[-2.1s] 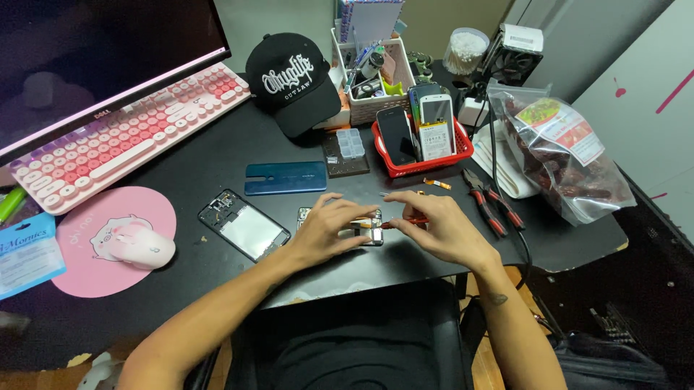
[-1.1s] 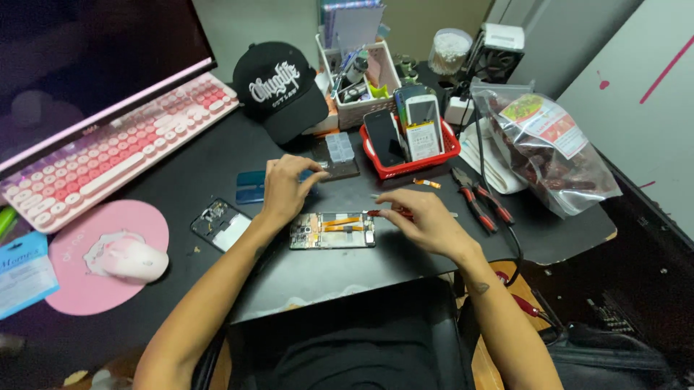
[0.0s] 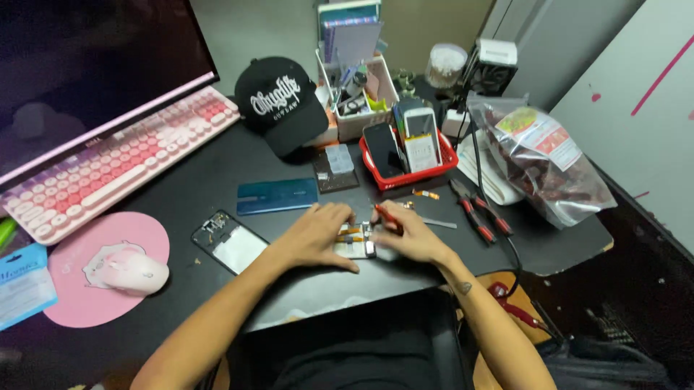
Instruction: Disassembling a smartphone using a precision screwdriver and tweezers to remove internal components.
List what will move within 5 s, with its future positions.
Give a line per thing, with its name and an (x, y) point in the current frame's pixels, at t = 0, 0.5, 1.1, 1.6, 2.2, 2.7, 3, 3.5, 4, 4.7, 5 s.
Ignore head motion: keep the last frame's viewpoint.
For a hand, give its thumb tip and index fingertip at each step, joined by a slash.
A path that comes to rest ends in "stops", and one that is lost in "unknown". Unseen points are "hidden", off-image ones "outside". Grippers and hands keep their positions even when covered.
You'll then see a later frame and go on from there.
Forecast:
red precision screwdriver: (388, 218) (381, 221) (450, 188) (447, 200) (460, 244) (452, 230) (450, 232) (449, 232) (446, 232) (436, 236) (424, 236)
small black phone speaker module: (369, 239) (369, 233) (395, 217) (384, 203) (372, 233) stops
left hand: (357, 276)/(350, 227) (352, 260)/(347, 213) (358, 261)/(352, 218) (358, 261)/(351, 220) (375, 251)/(372, 214) (365, 238)/(361, 226) (362, 239)/(357, 227) (362, 238)/(357, 227) (362, 238)/(358, 229) (362, 242)/(360, 227) (365, 240)/(361, 222)
right hand: (368, 238)/(383, 229) (361, 256)/(373, 226) (408, 200)/(444, 205) (398, 218)/(445, 222) (393, 243)/(448, 263) (391, 236)/(441, 250) (391, 238)/(443, 251) (390, 238)/(442, 250) (390, 238)/(443, 250) (380, 248)/(431, 254) (376, 245)/(423, 252)

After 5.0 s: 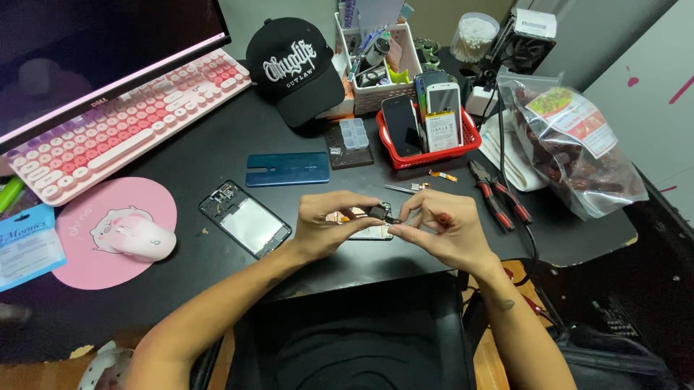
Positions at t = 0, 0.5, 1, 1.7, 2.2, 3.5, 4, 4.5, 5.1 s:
red precision screwdriver: (442, 219) (424, 215) (422, 271) (431, 286) (417, 250) (414, 179) (413, 198) (409, 206) (411, 206)
small black phone speaker module: (385, 216) (385, 212) (382, 242) (381, 243) (385, 213) (394, 177) stops
left hand: (378, 219)/(376, 200) (379, 218)/(371, 199) (373, 240)/(376, 214) (375, 239)/(381, 214) (378, 216)/(373, 198) (375, 253)/(368, 208) (372, 253)/(371, 209) (372, 243)/(368, 210) (379, 230)/(367, 224)
right hand: (391, 225)/(441, 235) (414, 220)/(420, 203) (391, 261)/(391, 254) (393, 264)/(389, 257) (404, 216)/(398, 220) (406, 186)/(412, 188) (399, 220)/(399, 219) (395, 226)/(391, 222) (396, 224)/(393, 222)

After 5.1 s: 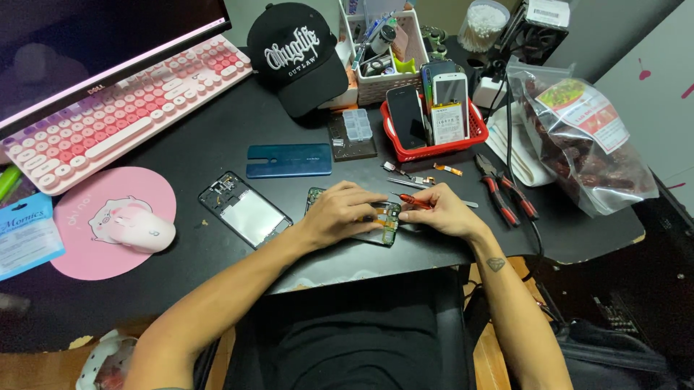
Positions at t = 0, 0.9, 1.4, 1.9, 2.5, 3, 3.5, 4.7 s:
red precision screwdriver: (415, 200) (413, 200) (413, 199) (423, 204) (422, 213) stops
left hand: (382, 225)/(371, 219) (381, 223)/(372, 220) (386, 253)/(387, 214) (384, 246)/(381, 215) (384, 247)/(388, 224) stops
right hand: (399, 219)/(396, 216) (399, 221)/(398, 220) (398, 219)/(395, 217) (413, 212)/(411, 204) (411, 217)/(411, 214) (410, 217)/(410, 216) (411, 218)/(411, 217) (408, 212)/(406, 208)

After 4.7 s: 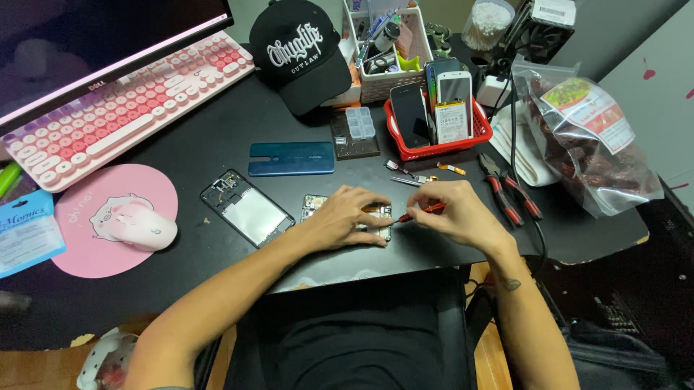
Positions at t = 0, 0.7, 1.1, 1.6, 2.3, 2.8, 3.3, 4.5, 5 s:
red precision screwdriver: (421, 212) (401, 216) (400, 217) (404, 222) (406, 220) (413, 212) (409, 217) stops
left hand: (386, 246)/(392, 225) (384, 250)/(392, 187) (383, 248)/(391, 188) (389, 257)/(394, 203) (387, 253)/(391, 205) (387, 253)/(390, 207) (387, 253)/(390, 210) (389, 249)/(394, 227) (387, 248)/(392, 229)
right hand: (411, 212)/(409, 207) (399, 206)/(387, 186) (392, 202)/(391, 190) (407, 217)/(387, 194) (408, 220)/(392, 190) (400, 215)/(395, 192) (403, 209)/(393, 193) (404, 212)/(395, 199) (405, 217)/(393, 195)

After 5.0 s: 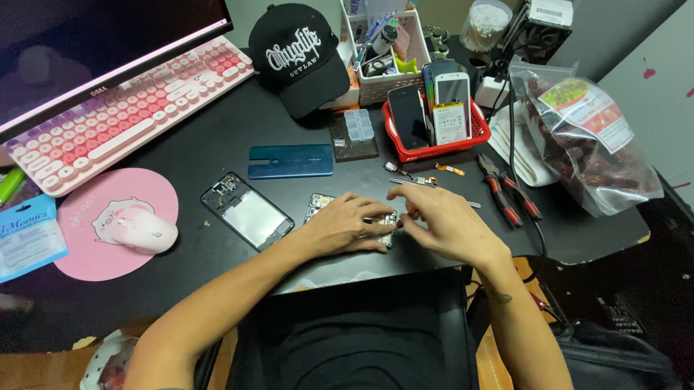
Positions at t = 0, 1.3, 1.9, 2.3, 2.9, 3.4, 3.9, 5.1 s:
red precision screwdriver: (406, 221) (417, 223) (421, 221) (421, 220) (421, 219) (427, 178) stops
left hand: (386, 249)/(391, 231) (385, 250)/(392, 232) (387, 250)/(392, 231) (387, 250)/(393, 231) (387, 250)/(394, 231) (395, 227)/(398, 223) (396, 225)/(400, 230) (368, 174)/(361, 167)
right hand: (404, 219)/(392, 196) (404, 235)/(414, 218) (408, 227)/(406, 212) (407, 222)/(404, 207) (411, 223)/(406, 208) (440, 182)/(429, 171) (436, 183)/(426, 166) (436, 182)/(431, 162)

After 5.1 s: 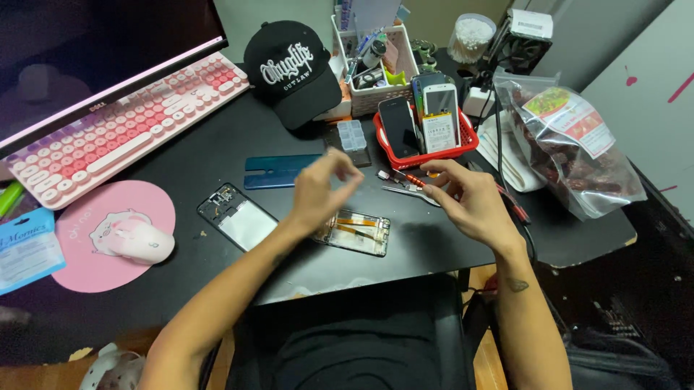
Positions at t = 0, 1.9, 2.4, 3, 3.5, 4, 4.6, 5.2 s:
red precision screwdriver: (418, 182) hidden hidden hidden (363, 233) (366, 218) (380, 232) (382, 231)
opened phone chassis with orange flex cables: (347, 230) (347, 230) (347, 230) (347, 230) (340, 224) (355, 224) (367, 222) (370, 222)
left hand: (362, 182)/(355, 175) (341, 189)/(339, 187) (344, 193)/(340, 188) (344, 194)/(339, 190) (318, 241)/(331, 199) (330, 251)/(333, 202) (346, 255)/(335, 203) (352, 249)/(350, 209)

